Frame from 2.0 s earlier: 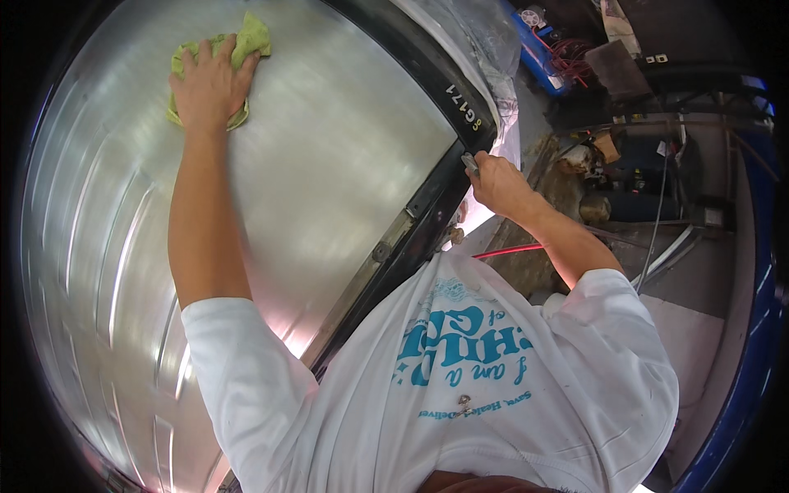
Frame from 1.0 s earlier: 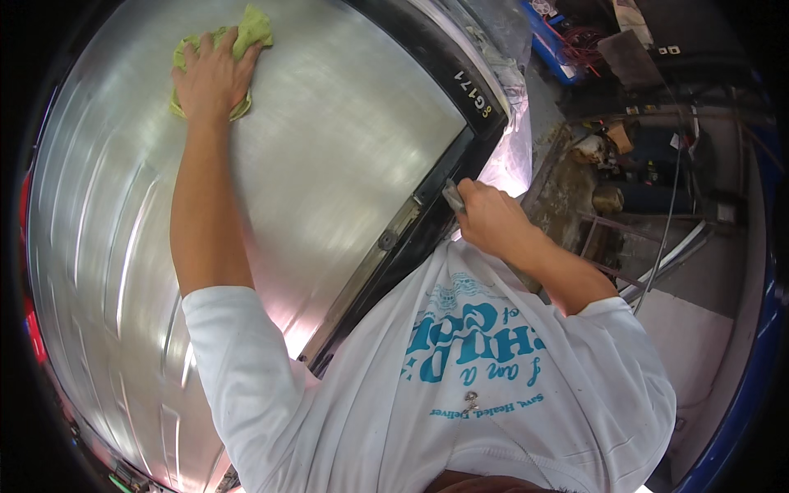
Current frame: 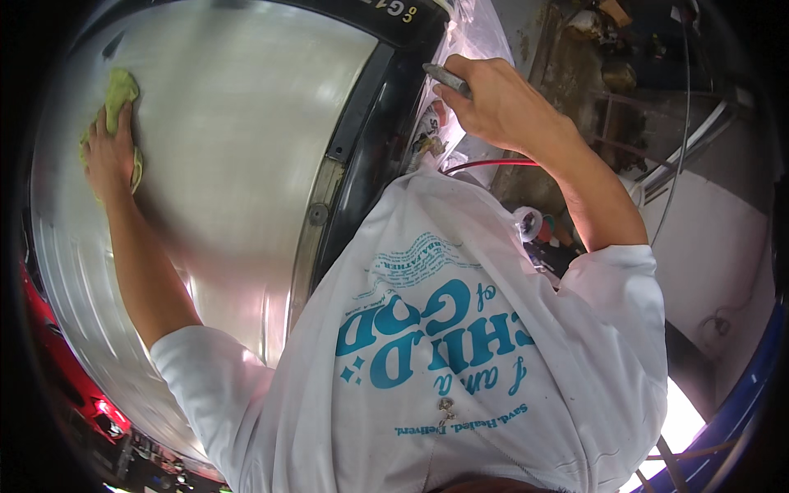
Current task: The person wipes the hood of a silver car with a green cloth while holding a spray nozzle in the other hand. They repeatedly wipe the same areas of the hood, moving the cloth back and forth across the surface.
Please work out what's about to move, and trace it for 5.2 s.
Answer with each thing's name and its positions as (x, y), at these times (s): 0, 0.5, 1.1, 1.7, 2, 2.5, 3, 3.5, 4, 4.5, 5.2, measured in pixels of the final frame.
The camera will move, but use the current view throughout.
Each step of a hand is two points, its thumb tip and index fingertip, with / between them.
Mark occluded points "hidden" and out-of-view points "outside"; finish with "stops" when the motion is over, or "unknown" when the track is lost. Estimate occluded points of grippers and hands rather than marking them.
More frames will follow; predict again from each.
green cloth: (118, 108) (117, 108) (207, 76) (152, 38) outside (311, 15) (195, 12) (332, 46) (170, 20) (262, 107) (265, 348)
metal air spray nozzle with red hose: (449, 80) (395, 164) (410, 111) (402, 82) (409, 65) (439, 67) (379, 29) (434, 39) (464, 31) (403, 100) (304, 133)
left hand: (126, 108)/(99, 107) (129, 110)/(100, 112) (236, 88)/(207, 53) (173, 30)/(149, 30) outside (313, 28)/(293, 7) (216, 8)/(191, 5) (325, 52)/(304, 24) outside (301, 105)/(269, 85) (282, 325)/(263, 356)
right hand: (443, 90)/(454, 85) (415, 172)/(418, 155) (410, 120)/(423, 115) (393, 88)/(408, 92) (399, 68)/(414, 75) (425, 68)/(437, 75) (355, 32)/(378, 45) (409, 39)/(418, 49) (440, 37)/(446, 46) (380, 117)/(390, 114) (291, 166)/(292, 154)

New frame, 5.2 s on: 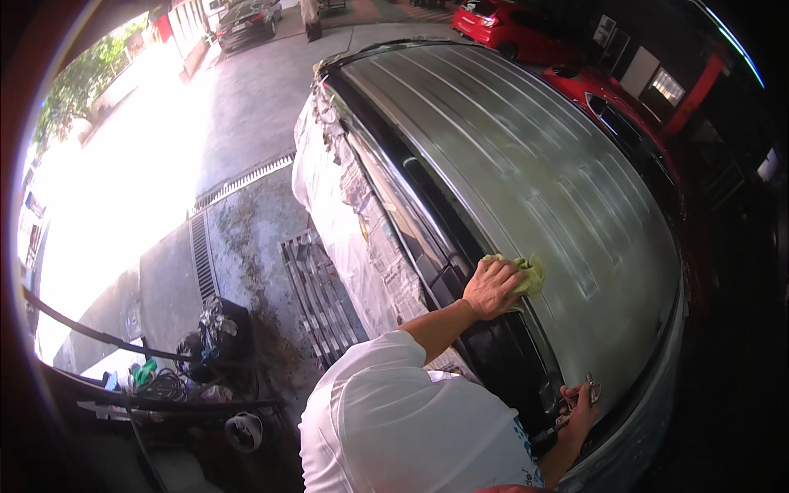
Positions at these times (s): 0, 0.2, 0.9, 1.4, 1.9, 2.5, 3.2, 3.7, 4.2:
green cloth: (524, 276) (520, 273) (515, 279) (517, 274) (516, 269) (505, 276) (280, 270) (276, 288) (290, 237)
metal air spray nozzle with red hose: (590, 393) (595, 387) (586, 404) (573, 329) (572, 392) (557, 389) (524, 293) (494, 247) (475, 204)
left hand: (517, 297)/(527, 273) (516, 297)/(525, 271) (517, 309)/(525, 277) (513, 302)/(524, 276) (509, 291)/(516, 269) (490, 282)/(495, 261) (286, 259)/(285, 259) (284, 277)/(280, 276) (295, 225)/(297, 227)
right hand: (587, 382)/(579, 382) (595, 374)/(582, 375) (591, 388)/(587, 380) (576, 310)/(568, 326) (581, 374)/(571, 386) (560, 371)/(551, 384) (520, 276)/(515, 292) (486, 230)/(483, 244) (465, 192)/(466, 202)

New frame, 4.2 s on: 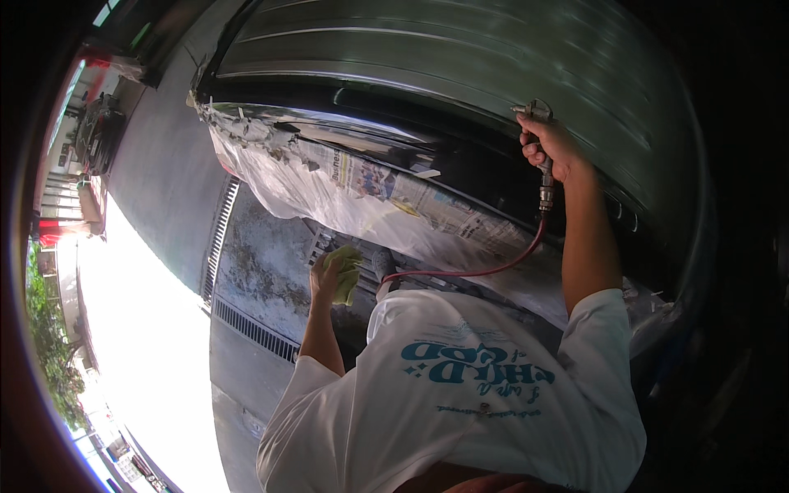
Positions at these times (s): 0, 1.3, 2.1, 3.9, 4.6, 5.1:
green cloth: (341, 272) (274, 245) (275, 310) (215, 122) (183, 86) (208, 100)
metal air spray nozzle with red hose: (538, 123) (617, 64) outside (221, 77) (216, 80) (226, 64)
left hand: (337, 260)/(335, 257) (253, 227)/(274, 222) (274, 288)/(278, 293) (219, 131)/(211, 121) (190, 82)/(186, 83) (225, 85)/(220, 84)
right hand: (518, 114)/(525, 125) (616, 48)/(607, 57) outside (218, 83)/(224, 87) (210, 84)/(220, 89) (218, 68)/(230, 72)

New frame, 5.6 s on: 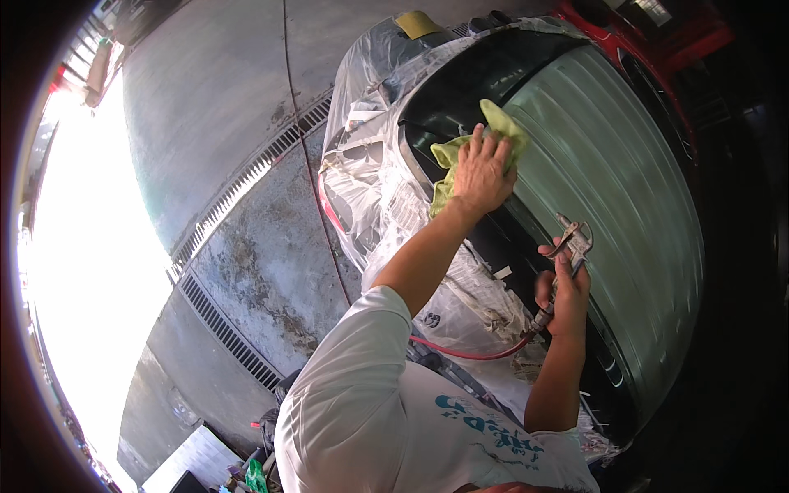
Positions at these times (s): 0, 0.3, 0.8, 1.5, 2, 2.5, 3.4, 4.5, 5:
green cloth: (483, 143) (482, 158) (483, 114) (452, 100) (502, 64) (534, 43) (537, 38) (381, 119) (433, 135)
metal air spray nozzle with red hose: (572, 245) (570, 248) (549, 239) (550, 178) (576, 167) (579, 176) (556, 182) (568, 167) (580, 169)
left hand: (507, 167)/(498, 137) (511, 182)/(506, 160) (514, 111)/(514, 98) (480, 112)/(473, 81) (535, 89)/(534, 67) (554, 67)/(550, 51) (557, 60)/(555, 46) (382, 113)/(390, 82) (451, 166)/(447, 129)
right hand: (564, 250)/(558, 240) (562, 250)/(555, 243) (539, 247)/(532, 237) (546, 175)/(532, 169) (559, 162)/(550, 166) (562, 174)/(556, 174) (537, 178)/(537, 174) (565, 175)/(548, 171) (583, 181)/(565, 169)

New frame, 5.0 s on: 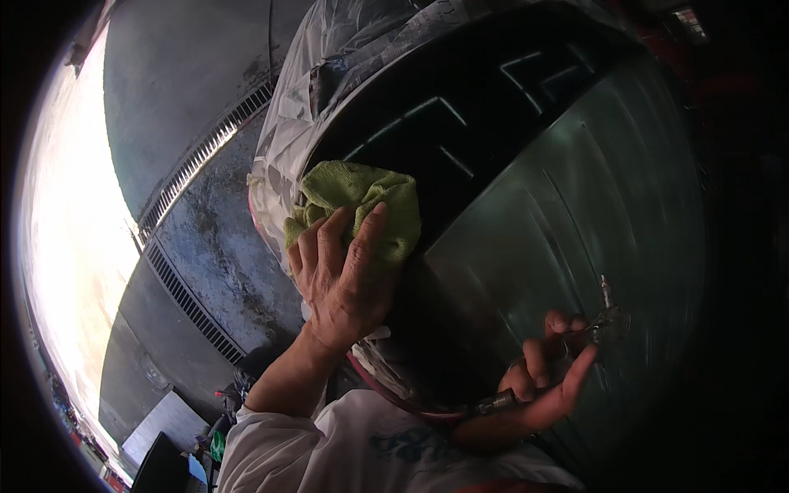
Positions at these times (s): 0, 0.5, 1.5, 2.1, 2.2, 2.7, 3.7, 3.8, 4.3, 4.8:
metal air spray nozzle with red hose: (602, 329) (593, 327) (596, 122) (528, 190) (497, 215) (616, 173) (635, 194) (593, 211) (618, 199) (525, 275)
left hand: (387, 258)/(380, 204) (396, 268)/(386, 199) (405, 242)/(387, 185) (406, 237)/(391, 183) (405, 236)/(390, 181) stops
right hand: (597, 348)/(579, 320) (603, 351)/(575, 287) (590, 102)/(583, 136) (521, 174)/(517, 214) (495, 207)/(493, 243) (611, 158)/(592, 181) (637, 178)/(613, 192) (599, 195)/(576, 217) (620, 184)/(597, 200) (533, 275)/(503, 292)

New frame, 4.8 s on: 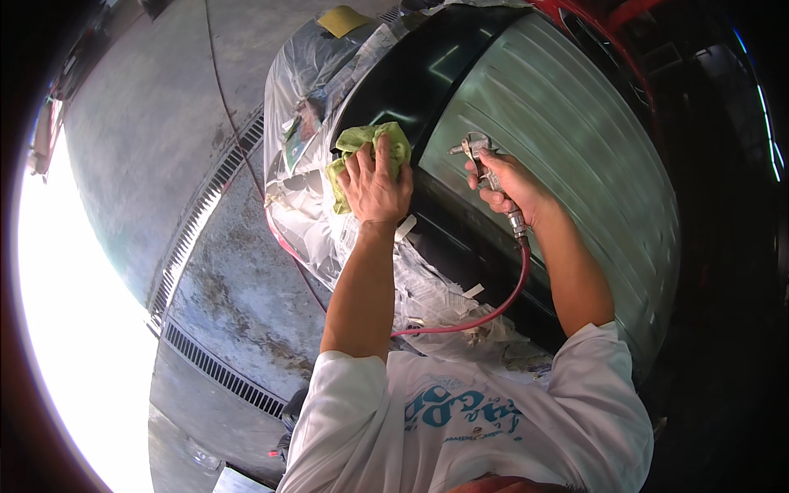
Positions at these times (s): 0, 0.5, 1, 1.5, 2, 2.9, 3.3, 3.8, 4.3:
green cloth: (367, 153) (369, 153) (368, 150) (368, 149) (368, 145) (476, 223) (485, 209) (398, 163) (374, 161)
metal air spray nozzle with red hose: (478, 153) (480, 207) (453, 210) (515, 247) (528, 262) (558, 291) (541, 280) (536, 274) (524, 270)
left hand: (404, 166)/(383, 134) (400, 163)/(380, 132) (402, 164)/(380, 132) (398, 165)/(376, 130) (396, 154)/(375, 126) (511, 262)/(510, 234) (504, 226)/(493, 197) (431, 202)/(439, 183) (440, 186)/(439, 173)
right hand: (482, 150)/(472, 169) (478, 206)/(462, 215) (454, 212)/(437, 221) (515, 245)/(497, 253) (526, 259)/(508, 263) (562, 293)/(539, 294) (546, 285)/(523, 286) (540, 279)/(514, 281) (534, 273)/(504, 272)

